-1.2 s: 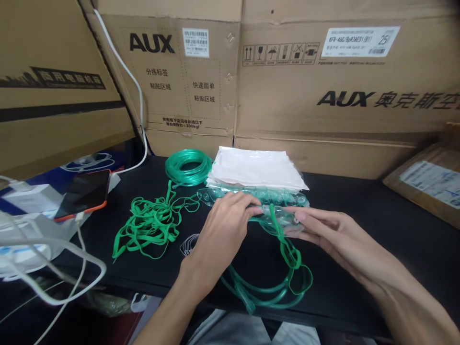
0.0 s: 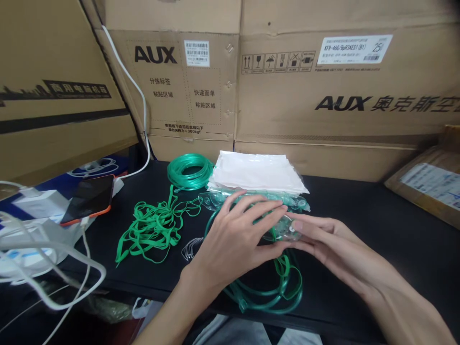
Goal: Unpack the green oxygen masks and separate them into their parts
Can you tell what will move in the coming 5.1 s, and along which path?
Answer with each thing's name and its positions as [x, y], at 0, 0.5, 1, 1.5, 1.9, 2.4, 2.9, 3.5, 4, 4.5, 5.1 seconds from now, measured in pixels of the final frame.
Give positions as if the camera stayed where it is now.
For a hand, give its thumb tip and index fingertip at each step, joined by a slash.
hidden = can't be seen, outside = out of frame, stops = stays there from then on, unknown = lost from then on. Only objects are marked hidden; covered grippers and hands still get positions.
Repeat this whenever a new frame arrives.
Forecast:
clear green oxygen mask with strap: [285, 228] [290, 205] [278, 211] [281, 214] [283, 216] [285, 213] [279, 210] [288, 222] [297, 277] [294, 238] [294, 230]
green oxygen tubing loop: [260, 286] [221, 228] [228, 236] [230, 238] [231, 241] [230, 241] [236, 242] [236, 234] [248, 231] [242, 285] [248, 274]
left hand: [286, 238]/[290, 212] [291, 221]/[282, 222] [292, 218]/[291, 229] [292, 222]/[286, 243] [293, 218]/[286, 249] [303, 234]/[306, 229] [289, 216]/[294, 220] [299, 238]/[295, 244] [303, 278]/[294, 276] [306, 274]/[311, 239] [290, 236]/[292, 230]
right hand: [291, 221]/[280, 210] [308, 206]/[298, 195] [304, 212]/[285, 202] [298, 232]/[287, 210] [298, 234]/[291, 211] [305, 231]/[297, 206] [310, 218]/[291, 202] [299, 244]/[297, 199] [318, 295]/[289, 256] [298, 240]/[288, 220] [305, 240]/[285, 213]

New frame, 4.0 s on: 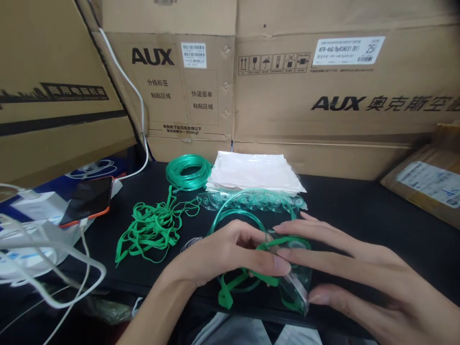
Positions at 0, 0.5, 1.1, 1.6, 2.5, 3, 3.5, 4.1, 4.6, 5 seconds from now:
clear green oxygen mask with strap: [291, 273] [289, 236] [289, 228] [294, 234] [295, 236] [292, 238] [293, 239] [287, 239] [289, 236] [286, 241]
green oxygen tubing loop: [244, 230] [238, 281] [244, 271] [244, 274] [247, 283] [247, 284] [244, 284] [245, 276] [259, 262] [267, 260]
left hand: [296, 274]/[289, 272] [299, 270]/[305, 236] [285, 233]/[287, 227] [294, 232]/[294, 231] [295, 228]/[297, 237] [290, 222]/[288, 244] [294, 230]/[290, 240] [298, 238]/[280, 243] [291, 235]/[281, 231] [291, 238]/[288, 229]
right hand: [312, 290]/[284, 253] [292, 238]/[283, 218] [299, 237]/[280, 211] [311, 229]/[285, 226] [301, 243]/[302, 217] [300, 233]/[304, 215] [301, 240]/[302, 225] [287, 250]/[277, 207] [291, 237]/[290, 221] [287, 241]/[289, 232]

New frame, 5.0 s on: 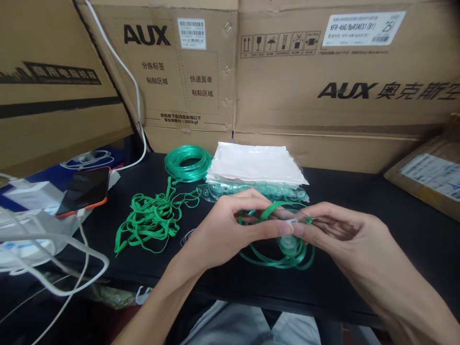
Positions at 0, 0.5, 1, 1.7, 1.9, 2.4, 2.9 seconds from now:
clear green oxygen mask with strap: [290, 233] [293, 232] [294, 231] [301, 234] [302, 234] [301, 252] [295, 224]
green oxygen tubing loop: [270, 251] [277, 251] [283, 253] [275, 255] [275, 253] [278, 263] [277, 259]
left hand: [295, 229]/[292, 220] [293, 228]/[290, 225] [295, 226]/[290, 227] [299, 227]/[294, 234] [288, 214]/[292, 230] [297, 236]/[291, 258] [293, 213]/[294, 219]
right hand: [290, 232]/[292, 223] [292, 231]/[296, 225] [296, 231]/[301, 226] [310, 216]/[296, 217] [316, 212]/[306, 224] [314, 237]/[310, 257] [298, 228]/[289, 192]

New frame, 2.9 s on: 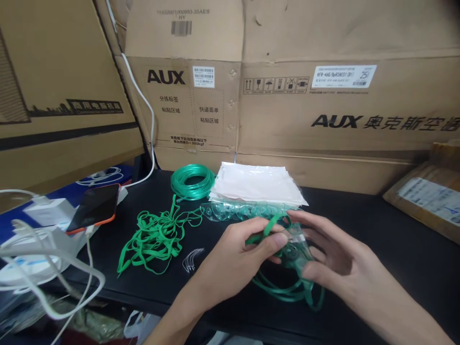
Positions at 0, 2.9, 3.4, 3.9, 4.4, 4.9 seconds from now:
clear green oxygen mask with strap: [295, 247] hidden [392, 285] [416, 259] [380, 233] [385, 233]
green oxygen tubing loop: [279, 283] hidden [334, 281] [371, 283] [380, 293] [372, 285]

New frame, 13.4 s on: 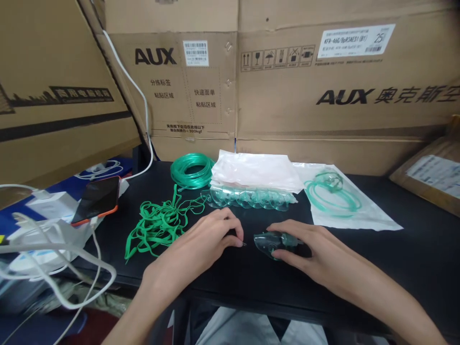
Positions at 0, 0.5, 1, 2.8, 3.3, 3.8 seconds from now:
clear green mask without strap: [275, 243] [286, 241] [288, 242] [283, 219] [284, 219] [285, 213]
metal nose clip: [243, 244] [268, 243] [271, 238] [274, 210] [275, 209] [276, 202]
left hand: [236, 237]/[239, 242] [260, 236]/[266, 242] [271, 243]/[276, 232] [280, 216]/[275, 227] [283, 216]/[277, 227] [280, 209]/[279, 219]
right hand: [276, 257]/[266, 229] [283, 252]/[270, 224] [284, 250]/[273, 228] unknown

